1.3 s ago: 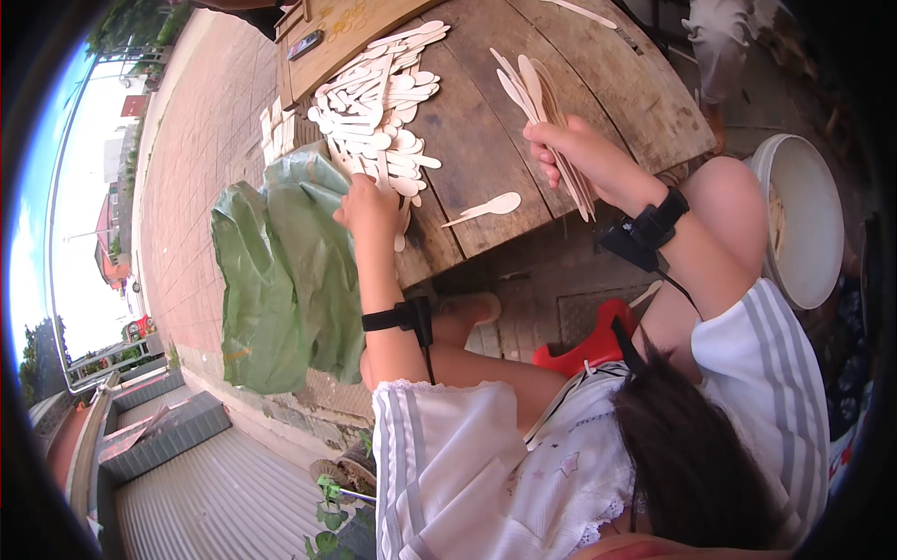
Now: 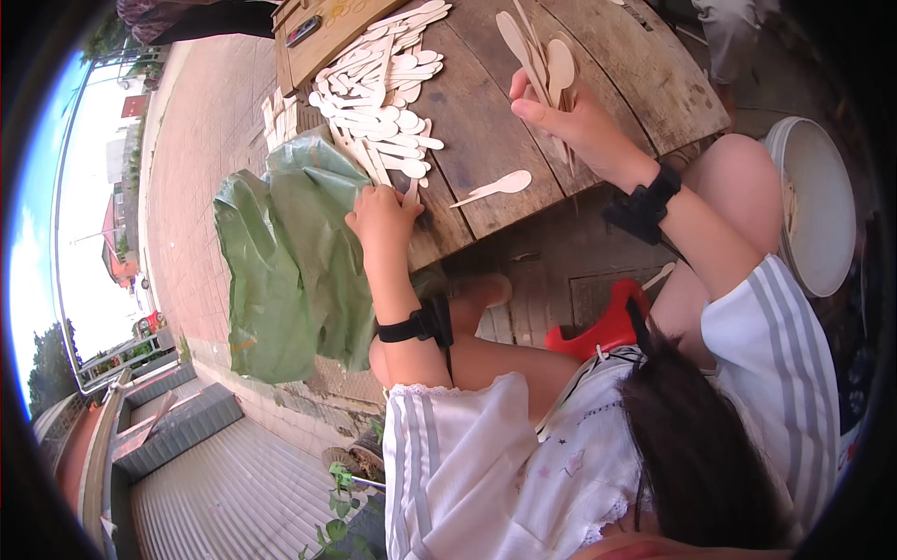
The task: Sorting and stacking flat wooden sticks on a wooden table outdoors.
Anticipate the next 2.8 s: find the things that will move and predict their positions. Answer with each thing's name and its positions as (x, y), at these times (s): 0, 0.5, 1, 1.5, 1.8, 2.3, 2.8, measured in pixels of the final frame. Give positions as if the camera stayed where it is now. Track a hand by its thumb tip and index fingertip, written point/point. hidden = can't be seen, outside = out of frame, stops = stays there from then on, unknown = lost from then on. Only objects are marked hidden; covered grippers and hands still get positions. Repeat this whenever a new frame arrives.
bunch of flat wooden spoons: (547, 87) (587, 55) (551, 94) (522, 156) (690, 106) (856, 240) hidden
flat wooden spoon: (412, 193) (435, 165) (475, 186) (494, 196) (655, 83) hidden hidden
left hand: (417, 207)/(398, 203) (422, 199)/(405, 201) (433, 180)/(433, 178) (463, 170)/(464, 167) (419, 149)/(412, 153) (420, 175)/(394, 190) (428, 155)/(411, 163)
right hand: (512, 103)/(527, 105) (559, 56)/(563, 67) (528, 94)/(526, 104) (500, 193)/(506, 194) (698, 25)/(700, 52) (833, 244)/(838, 239) unknown

